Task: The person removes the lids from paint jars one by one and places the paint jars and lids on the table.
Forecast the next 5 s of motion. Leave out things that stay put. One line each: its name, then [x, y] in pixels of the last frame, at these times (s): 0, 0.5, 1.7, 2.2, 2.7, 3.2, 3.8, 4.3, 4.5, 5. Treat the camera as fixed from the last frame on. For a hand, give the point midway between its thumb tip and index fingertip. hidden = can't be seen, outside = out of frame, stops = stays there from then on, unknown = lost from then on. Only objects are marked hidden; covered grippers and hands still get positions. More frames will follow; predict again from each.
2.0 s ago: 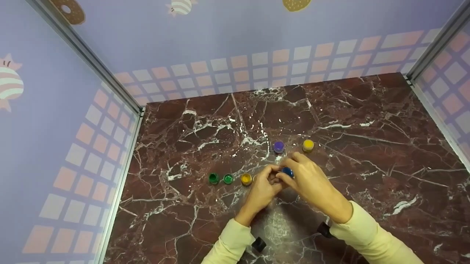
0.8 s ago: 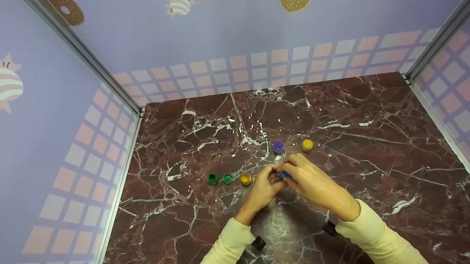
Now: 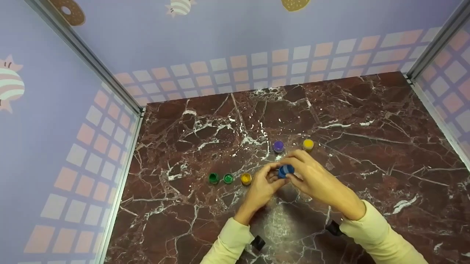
blue paint jar lid: [288, 170] [293, 165] [298, 167] [295, 171] [290, 171] [290, 171] [294, 173] stops
right hand: [281, 166] [288, 160] [293, 162] [291, 165] [287, 165] [286, 164] [291, 168] [292, 172] stops

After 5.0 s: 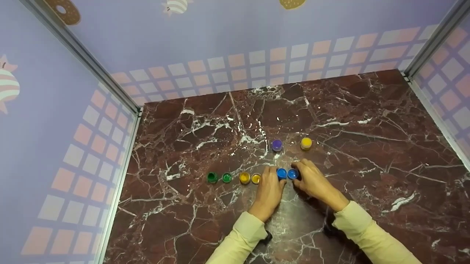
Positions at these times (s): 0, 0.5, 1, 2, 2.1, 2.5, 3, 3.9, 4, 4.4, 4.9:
purple paint jar: [277, 147] [277, 147] [277, 147] [275, 150] [275, 149] [278, 152] [274, 173] [274, 179] [274, 178] [275, 174] [277, 172]
purple paint jar lid: [277, 144] [277, 144] [277, 144] [276, 147] [276, 147] [279, 150] [276, 171] [278, 177] [277, 176] [278, 172] [281, 169]
left hand: [280, 172] [275, 170] [266, 169] [259, 181] [259, 181] [259, 179] [265, 178] [272, 177] [273, 176] [273, 171] [276, 170]
right hand: [291, 170] [291, 160] [285, 144] [270, 145] [270, 145] [272, 149] [267, 171] [266, 178] [266, 177] [267, 171] [272, 168]

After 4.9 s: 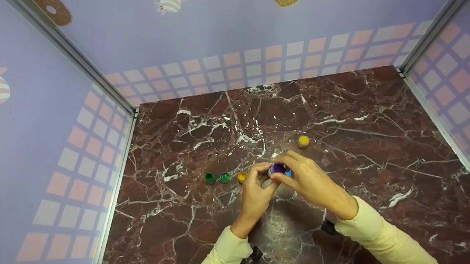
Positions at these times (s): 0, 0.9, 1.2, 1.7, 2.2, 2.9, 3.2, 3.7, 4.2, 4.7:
right hand: [270, 167] [274, 172] [274, 171] [272, 160] [273, 167] [273, 171] [273, 173] [275, 177] [273, 160] [267, 159]

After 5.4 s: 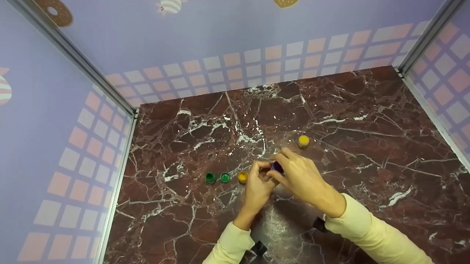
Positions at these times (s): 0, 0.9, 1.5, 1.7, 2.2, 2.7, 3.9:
purple paint jar: [275, 169] [278, 174] [280, 171] [278, 170] [280, 173] [282, 170] [284, 174]
purple paint jar lid: [278, 166] [282, 173] [282, 169] [280, 168] [282, 170] [286, 166] [288, 172]
left hand: [274, 169] [279, 171] [279, 170] [278, 168] [281, 169] [281, 168] [285, 172]
right hand: [267, 165] [272, 173] [274, 167] [278, 156] [278, 155] [276, 163] [278, 168]

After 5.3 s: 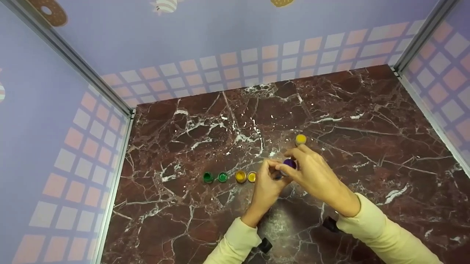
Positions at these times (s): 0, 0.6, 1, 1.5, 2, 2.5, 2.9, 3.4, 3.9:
purple paint jar lid: [289, 164] [290, 166] [290, 167] [291, 169] [291, 173] [291, 165] [291, 168] [293, 171] [296, 173]
right hand: [278, 159] [280, 165] [278, 167] [282, 170] [282, 173] [282, 159] [283, 165] [286, 166] [291, 170]

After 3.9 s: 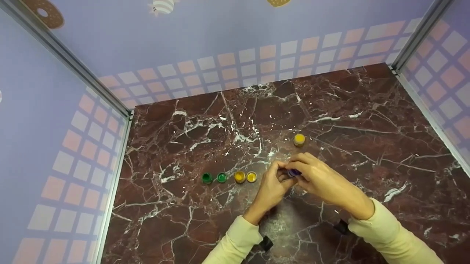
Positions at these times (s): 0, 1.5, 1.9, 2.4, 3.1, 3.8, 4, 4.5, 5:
purple paint jar: [290, 174] [296, 167] [298, 166] [303, 165] [315, 168] [320, 170] [319, 170] stops
purple paint jar lid: [295, 172] [308, 164] [313, 161] [326, 158] [332, 162] [331, 166] stops
left hand: [292, 170] [295, 166] [296, 164] [302, 164] [314, 166] [319, 168] [319, 167] [317, 166] [313, 167]
right hand: [290, 170] [303, 163] [309, 160] [321, 155] [328, 158] [328, 162] stops

